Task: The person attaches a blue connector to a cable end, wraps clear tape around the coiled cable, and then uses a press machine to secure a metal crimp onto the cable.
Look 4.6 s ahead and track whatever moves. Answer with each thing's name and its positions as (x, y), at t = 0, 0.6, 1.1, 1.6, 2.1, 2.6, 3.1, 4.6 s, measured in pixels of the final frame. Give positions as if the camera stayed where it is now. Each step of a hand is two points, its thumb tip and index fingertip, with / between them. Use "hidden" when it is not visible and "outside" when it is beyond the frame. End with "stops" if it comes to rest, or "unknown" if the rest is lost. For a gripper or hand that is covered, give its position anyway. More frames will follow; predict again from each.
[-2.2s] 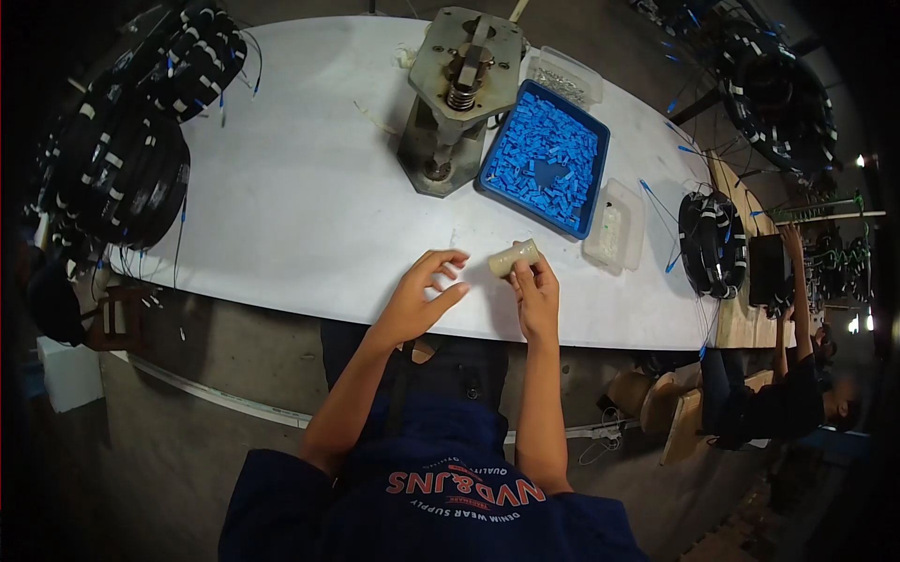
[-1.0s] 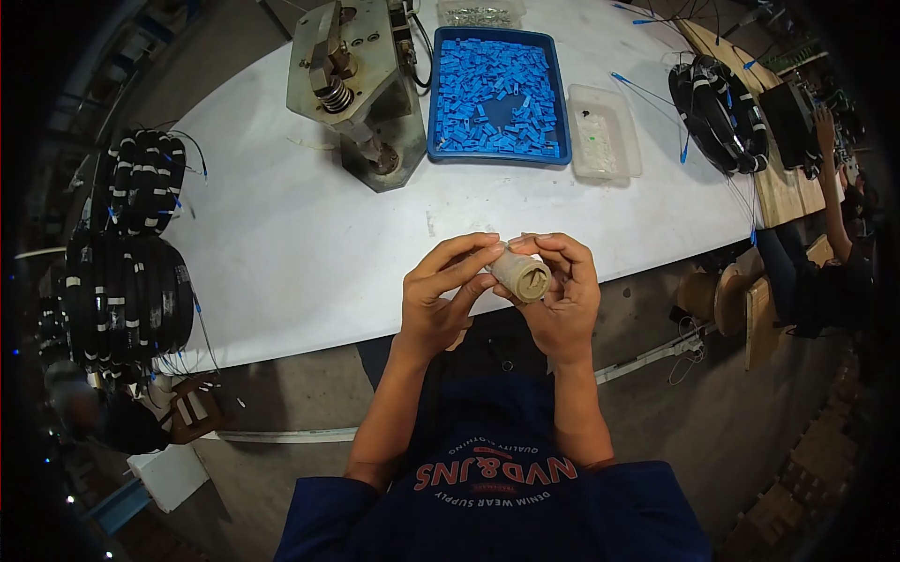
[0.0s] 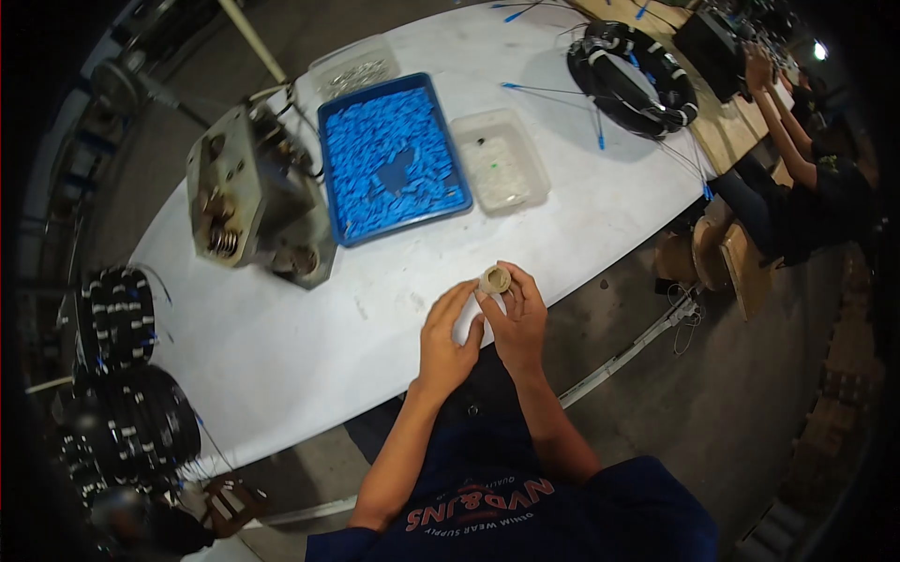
clear tape roll with cardboard core: (495, 280) (572, 192) stops
black cable coil with blue connectors: (79, 438) (79, 438) (79, 438) (79, 438) (79, 438) (79, 438) (98, 440) (291, 467)
left hand: (479, 317)/(473, 279) (552, 240)/(559, 187) (477, 306)/(469, 263) (355, 436)/(347, 415) (265, 484)/(259, 474) (132, 519)/(133, 512) (108, 479)/(109, 476) (291, 492)/(296, 486)
right hand: (482, 295)/(501, 265) (564, 203)/(576, 189) (563, 227)/(584, 214) (412, 314)/(415, 310) (242, 412)/(236, 408) (81, 401)/(86, 395) (89, 401)/(84, 370) (281, 414)/(235, 395)

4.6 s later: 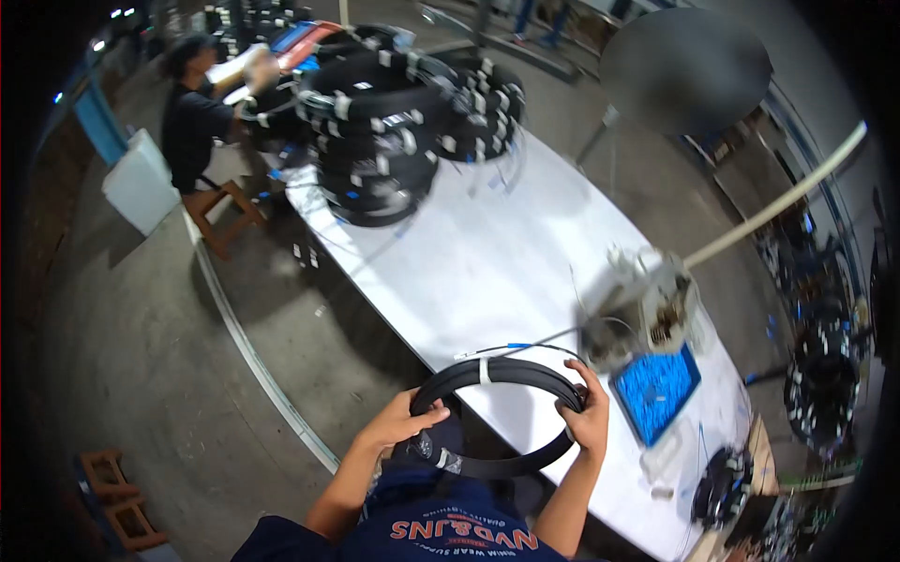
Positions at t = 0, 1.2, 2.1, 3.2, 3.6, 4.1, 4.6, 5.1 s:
black cable coil with blue connectors: (496, 416) (521, 443) (504, 435) (507, 434) (514, 435) (506, 427) (519, 432) (530, 424)
left hand: (447, 411)/(439, 408) (564, 395)/(560, 372) (556, 385)/(556, 358) (523, 351)/(525, 348) (526, 354)/(528, 348) (523, 336)/(517, 320) (566, 390)/(576, 395) (574, 361)/(567, 355)
right hand: (562, 406)/(570, 363) (560, 411)/(613, 396) (545, 396)/(589, 367) (594, 429)/(595, 420) (608, 428)/(610, 422) (583, 410)/(570, 420) (572, 409)/(573, 408) (605, 379)/(597, 381)

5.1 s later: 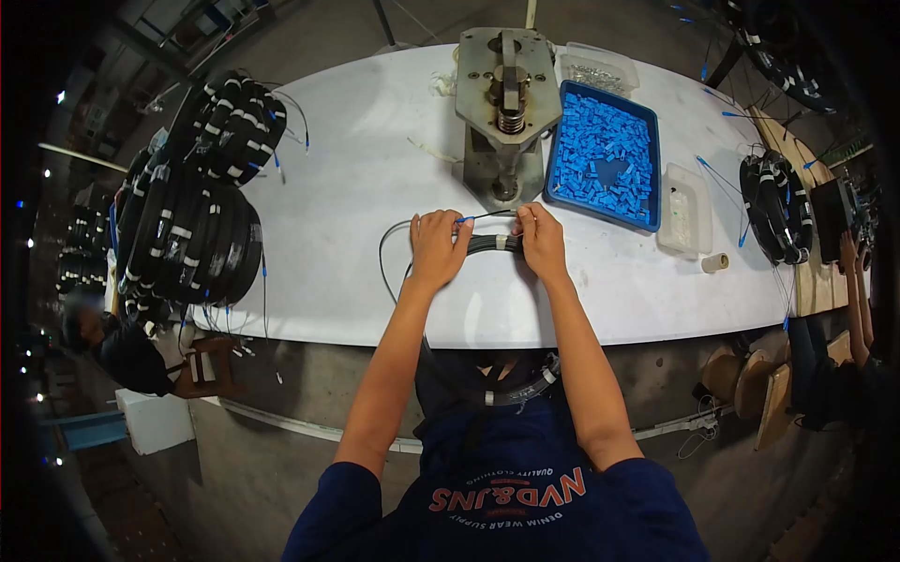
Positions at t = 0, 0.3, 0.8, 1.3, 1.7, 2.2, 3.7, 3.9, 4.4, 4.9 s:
black cable coil with blue connectors: (485, 320) (498, 316) (499, 313) (497, 320) (461, 301) stops
left hand: (468, 223)/(460, 223) (481, 190)/(467, 197) (470, 191)/(455, 194) (477, 232)/(458, 218) (478, 194)/(465, 195) (466, 187)/(455, 198) (460, 187)/(452, 198) (461, 186)/(452, 198) (474, 178)/(466, 178) (491, 192)/(485, 185)
right hand: (520, 209)/(517, 218) (524, 191)/(518, 210) (517, 185)/(516, 195) (523, 200)/(518, 216) (528, 192)/(521, 205) (519, 181)/(513, 201) stops

